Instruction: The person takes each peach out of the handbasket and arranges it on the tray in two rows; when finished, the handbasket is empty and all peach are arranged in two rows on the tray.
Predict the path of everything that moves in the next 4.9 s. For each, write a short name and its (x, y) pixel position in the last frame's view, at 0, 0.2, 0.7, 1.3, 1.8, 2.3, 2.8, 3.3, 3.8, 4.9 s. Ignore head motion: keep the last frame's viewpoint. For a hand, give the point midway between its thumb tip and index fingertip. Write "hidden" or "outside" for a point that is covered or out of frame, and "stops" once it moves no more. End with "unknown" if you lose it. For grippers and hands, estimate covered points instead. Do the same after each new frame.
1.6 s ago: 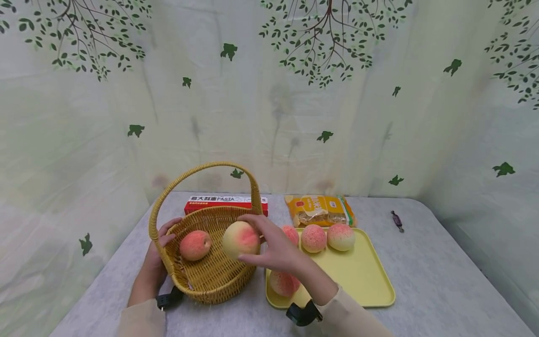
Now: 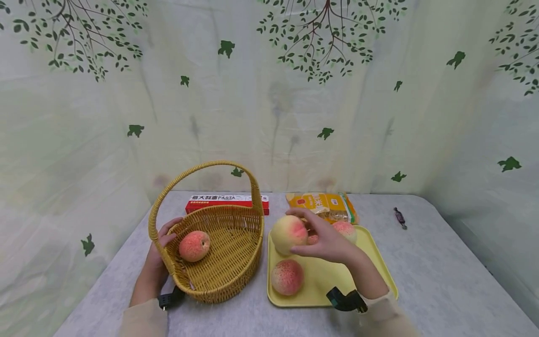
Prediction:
pale yellow peach with pink tip: (289, 235) (292, 237) (294, 243) (297, 244) (301, 244) (304, 246) (306, 247) (309, 250) (310, 252) (319, 266)
right hand: (280, 230) (283, 233) (285, 241) (287, 241) (291, 240) (292, 241) (295, 244) (299, 247) (300, 250) (310, 264)

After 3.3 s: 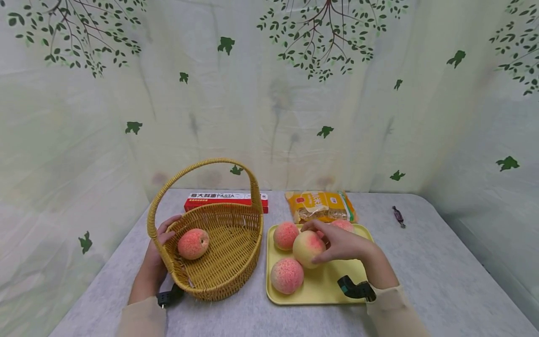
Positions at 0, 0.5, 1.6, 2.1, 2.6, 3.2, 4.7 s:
pale yellow peach with pink tip: (309, 249) (310, 251) (319, 264) (323, 272) stops
right hand: (298, 246) (300, 248) (310, 262) (314, 263) (314, 259) (312, 237) (272, 220)

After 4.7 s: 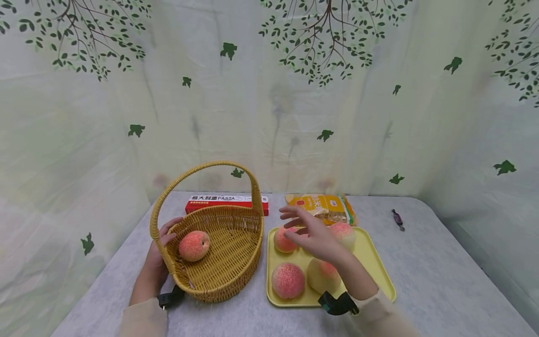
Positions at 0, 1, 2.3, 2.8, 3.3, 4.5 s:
right hand: (273, 222) (229, 246) (215, 234) (212, 233) (210, 230) (197, 237)

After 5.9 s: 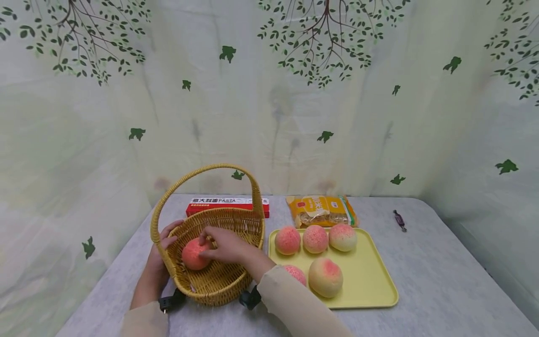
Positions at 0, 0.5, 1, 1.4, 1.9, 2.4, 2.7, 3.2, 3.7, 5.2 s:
reddish pink peach: (196, 254) (197, 255) (198, 258) (198, 259) (198, 259) (204, 252) (206, 254) (209, 258) (211, 261) (227, 262)
right hand: (193, 250) (189, 247) (191, 255) (192, 258) (191, 258) (193, 251) (195, 253) (197, 257) (198, 261) (217, 261)

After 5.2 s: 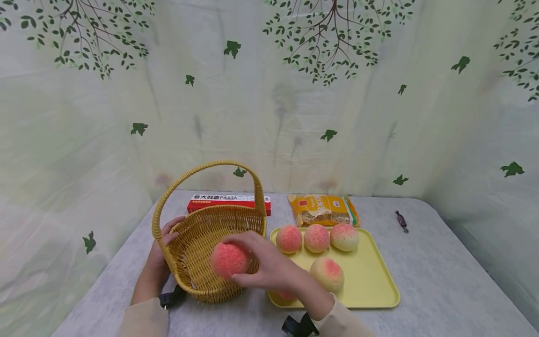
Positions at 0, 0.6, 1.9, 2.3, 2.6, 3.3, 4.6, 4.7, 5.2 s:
reddish pink peach: (230, 260) (245, 251) (275, 248) (281, 245) (292, 242) (320, 238) (357, 257) (357, 260) (357, 269)
right hand: (219, 259) (235, 249) (266, 246) (272, 243) (283, 240) (312, 236) (344, 255) (344, 257) (343, 266)

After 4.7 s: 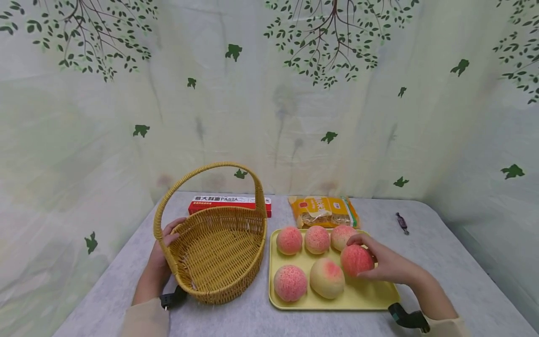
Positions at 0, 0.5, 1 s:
reddish pink peach: (357, 261) (357, 270) (362, 276)
right hand: (344, 259) (343, 268) (348, 275)

